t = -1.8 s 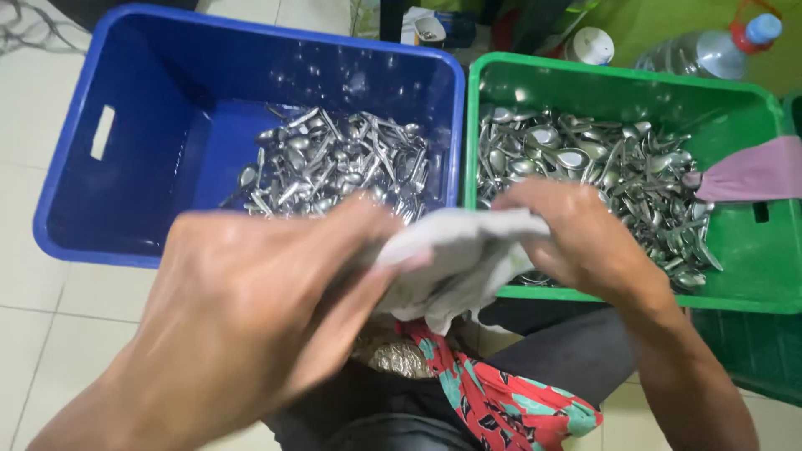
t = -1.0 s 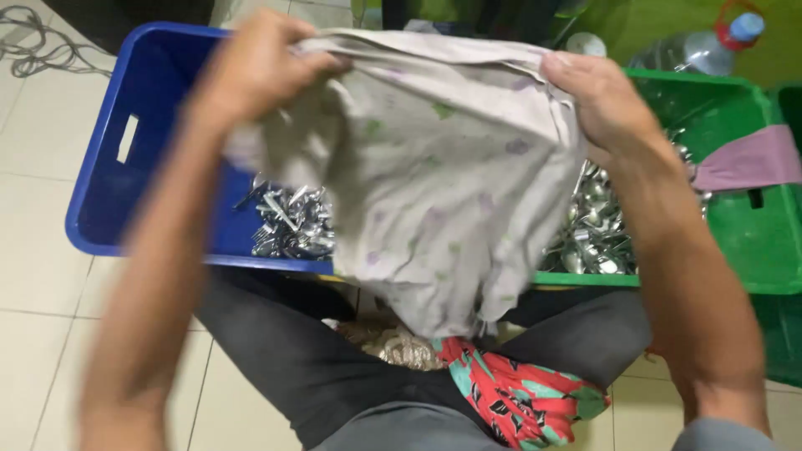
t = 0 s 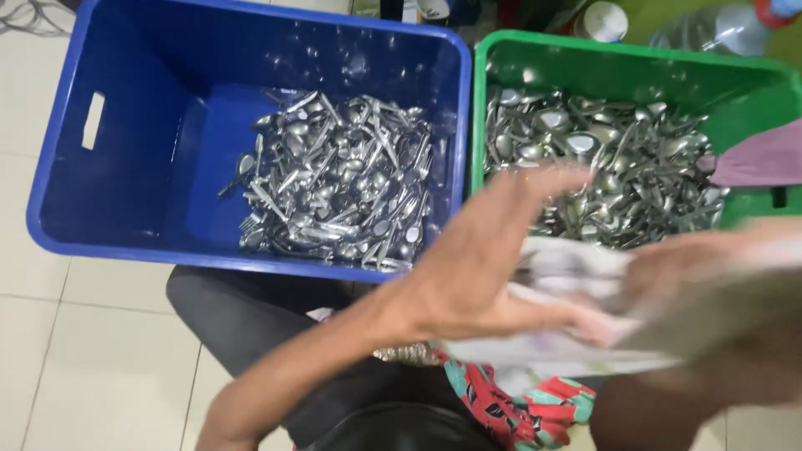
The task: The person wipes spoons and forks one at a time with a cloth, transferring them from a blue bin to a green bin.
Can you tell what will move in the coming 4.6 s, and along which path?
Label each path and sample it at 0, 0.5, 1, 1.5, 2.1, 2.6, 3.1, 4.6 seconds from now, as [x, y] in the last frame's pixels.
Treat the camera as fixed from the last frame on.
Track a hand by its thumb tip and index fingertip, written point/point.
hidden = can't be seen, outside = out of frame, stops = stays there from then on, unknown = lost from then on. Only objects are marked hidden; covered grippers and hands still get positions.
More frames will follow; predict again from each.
white patterned cloth: [589, 307] [547, 246] [523, 283] [570, 219] [440, 240] [442, 236] [449, 242] [437, 230]
left hand: [588, 322]/[582, 174] [497, 280]/[493, 201] [505, 291]/[519, 269] [521, 309]/[508, 256] [356, 206]/[341, 197] [369, 228]/[352, 227] [308, 180]/[309, 181] [333, 138]/[331, 139]
right hand: [622, 272]/[629, 237] [615, 227]/[538, 202] [622, 334]/[555, 187] [648, 115]/[597, 101] [430, 122]/[421, 141] [406, 126]/[402, 121] [393, 135]/[392, 116] [361, 170]/[357, 167]

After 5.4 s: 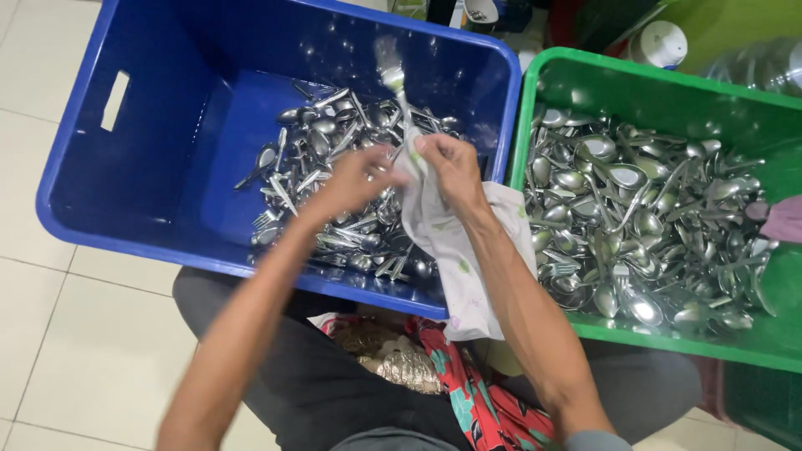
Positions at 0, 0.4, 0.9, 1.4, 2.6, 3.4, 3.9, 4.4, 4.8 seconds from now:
white patterned cloth: [461, 244] [459, 242] [457, 244] [467, 257] [466, 253] [461, 245] [478, 254] [471, 253] [459, 242]
steel fork: [402, 103] [401, 112] [346, 125] [385, 184] [382, 177] [367, 167] [381, 169] stops
left hand: [403, 180]/[392, 149] [405, 155]/[410, 155] [341, 124]/[357, 126] [384, 182]/[394, 200] [380, 180]/[389, 191] [362, 175]/[376, 174] [373, 181]/[383, 198] [373, 182]/[382, 186] [379, 181]/[391, 192]
right hand: [416, 148]/[410, 156] [423, 143]/[415, 149] [420, 146]/[417, 163] [407, 148]/[407, 147] [426, 136]/[429, 137] [439, 149]/[432, 140] [382, 180]/[378, 154] [435, 140]/[433, 120] [457, 126]/[453, 131]

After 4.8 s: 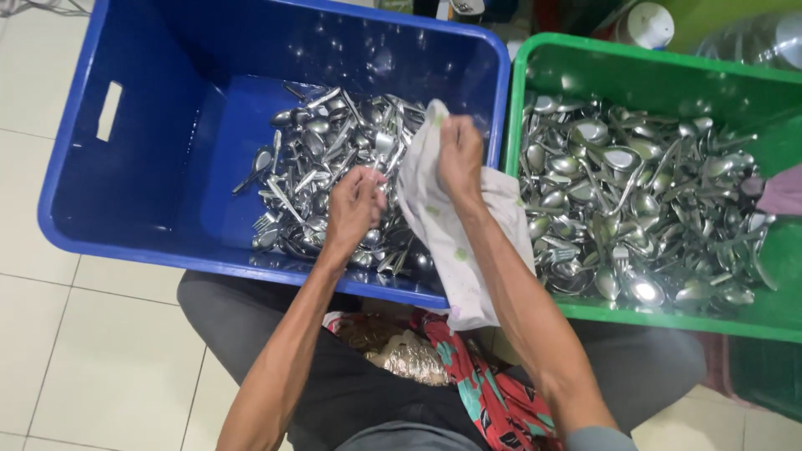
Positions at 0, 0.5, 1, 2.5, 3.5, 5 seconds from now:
white patterned cloth: [457, 232] [450, 249] [455, 249] [459, 257] [456, 235] [450, 242]
steel fork: [373, 169] [355, 160] [349, 156] hidden hidden hidden
left hand: [375, 174]/[387, 185] [360, 150]/[362, 176] [329, 113]/[355, 127] [451, 137]/[473, 141] [368, 191]/[363, 188] [338, 99]/[332, 101]
right hand: [449, 117]/[445, 123] [390, 155]/[387, 151] [375, 179]/[375, 192] [403, 169]/[393, 159] [440, 131]/[424, 124] [376, 159]/[374, 168]

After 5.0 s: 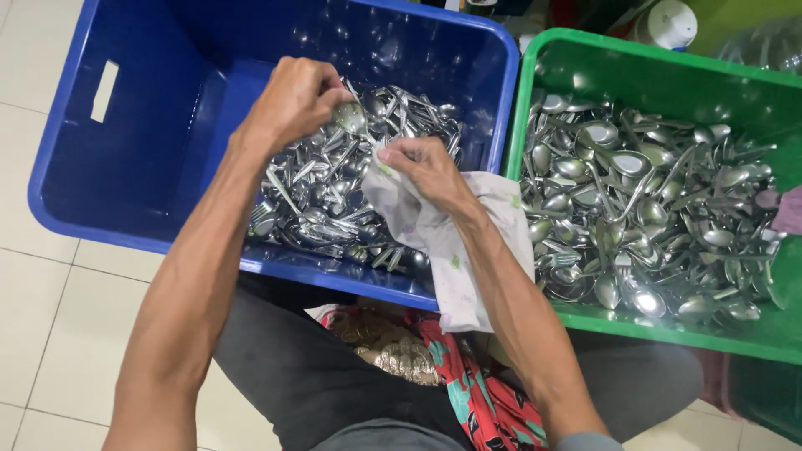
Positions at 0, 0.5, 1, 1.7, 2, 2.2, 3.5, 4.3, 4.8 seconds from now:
white patterned cloth: [454, 244] [459, 241] [458, 244] [456, 244] [472, 254] [465, 253] [463, 248] [474, 255] [465, 246]
steel spoon: [371, 140] [387, 106] [404, 105] [349, 145] [383, 169] [380, 176] [373, 167] [383, 175] [380, 163]
left hand: [345, 92]/[339, 94] [357, 120]/[357, 126] [409, 180]/[413, 185] [347, 155]/[362, 161] [375, 168]/[383, 191] [375, 170]/[383, 195] [371, 170]/[378, 179] [380, 176]/[385, 188] [370, 168]/[377, 179]
right hand: [382, 156]/[379, 165] [409, 153]/[403, 161] [427, 135]/[423, 153] [429, 141]/[421, 150] [405, 145]/[409, 142] [419, 131]/[419, 129] [440, 126]/[441, 114] [405, 140]/[402, 139] [453, 125]/[451, 115]

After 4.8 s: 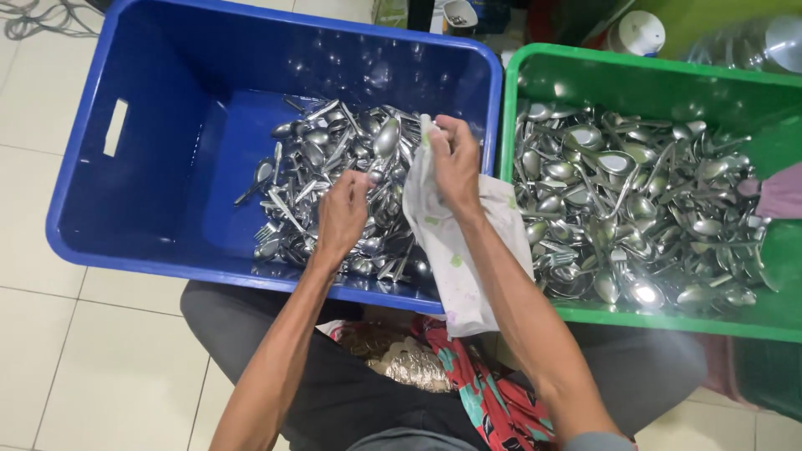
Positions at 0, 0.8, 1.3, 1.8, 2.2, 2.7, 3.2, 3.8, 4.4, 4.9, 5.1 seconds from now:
white patterned cloth: [459, 244] [448, 244] [453, 250] [447, 255] [445, 254] [456, 259] [453, 251] [453, 253] [445, 252] stops
steel spoon: [371, 170] [390, 176] [372, 172] [346, 175] [323, 151] [371, 192] [377, 190] [374, 211] [376, 182] [359, 162] [351, 170]
left hand: [362, 175]/[369, 186] [387, 184]/[396, 199] [364, 127]/[381, 140] [300, 116]/[323, 117] [330, 144]/[347, 144] [373, 181]/[385, 199] [379, 188]/[381, 189] [374, 144]/[394, 148] [332, 131]/[340, 131] [355, 146]/[360, 157] [346, 152]/[357, 157]
right hand: [438, 130]/[435, 121] [410, 144]/[402, 138] [372, 164]/[366, 173] [366, 191]/[357, 191] [386, 175]/[377, 173] [397, 143]/[401, 144] [402, 137]/[402, 133] [374, 174]/[379, 183] [373, 164]/[359, 161] [375, 177]/[369, 169] [376, 173]/[367, 177]

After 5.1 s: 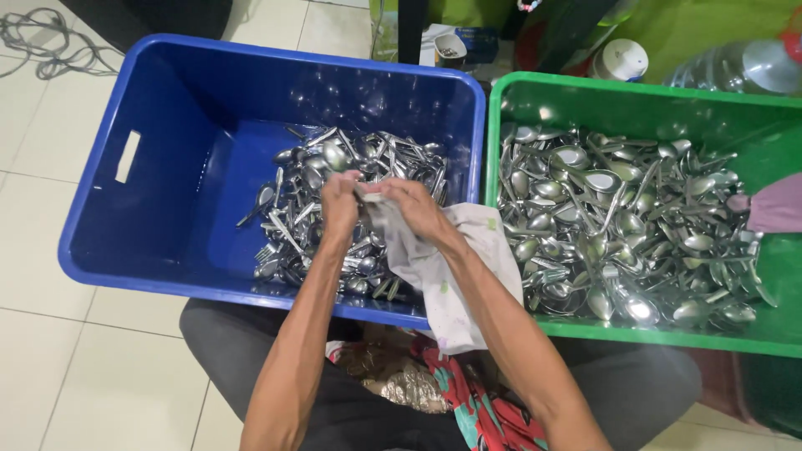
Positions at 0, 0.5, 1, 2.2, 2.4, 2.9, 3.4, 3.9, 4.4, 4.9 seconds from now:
white patterned cloth: [446, 271] [452, 272] [442, 264] [523, 330] [561, 366] [460, 314] [432, 331] [453, 306] [449, 319] [456, 331]
steel spoon: [356, 188] [371, 209] [384, 215] [371, 357] [364, 395] [406, 203] [398, 233] [385, 232] [402, 263] hidden
left hand: [352, 171]/[362, 176] [371, 200]/[373, 208] [387, 212]/[393, 227] [433, 371]/[439, 348] [437, 428]/[445, 407] [443, 197]/[441, 188] [378, 173]/[398, 186] [387, 233]/[402, 242] [396, 269]/[400, 261] [536, 270]/[526, 205]
right hand: [379, 191]/[371, 195] [383, 184]/[382, 177] [394, 177]/[390, 162] [594, 306]/[582, 289] [686, 383]/[653, 355] [565, 265]/[533, 255] [407, 270]/[405, 281] [449, 243]/[469, 230] [424, 245]/[426, 234] [408, 238]/[418, 239]

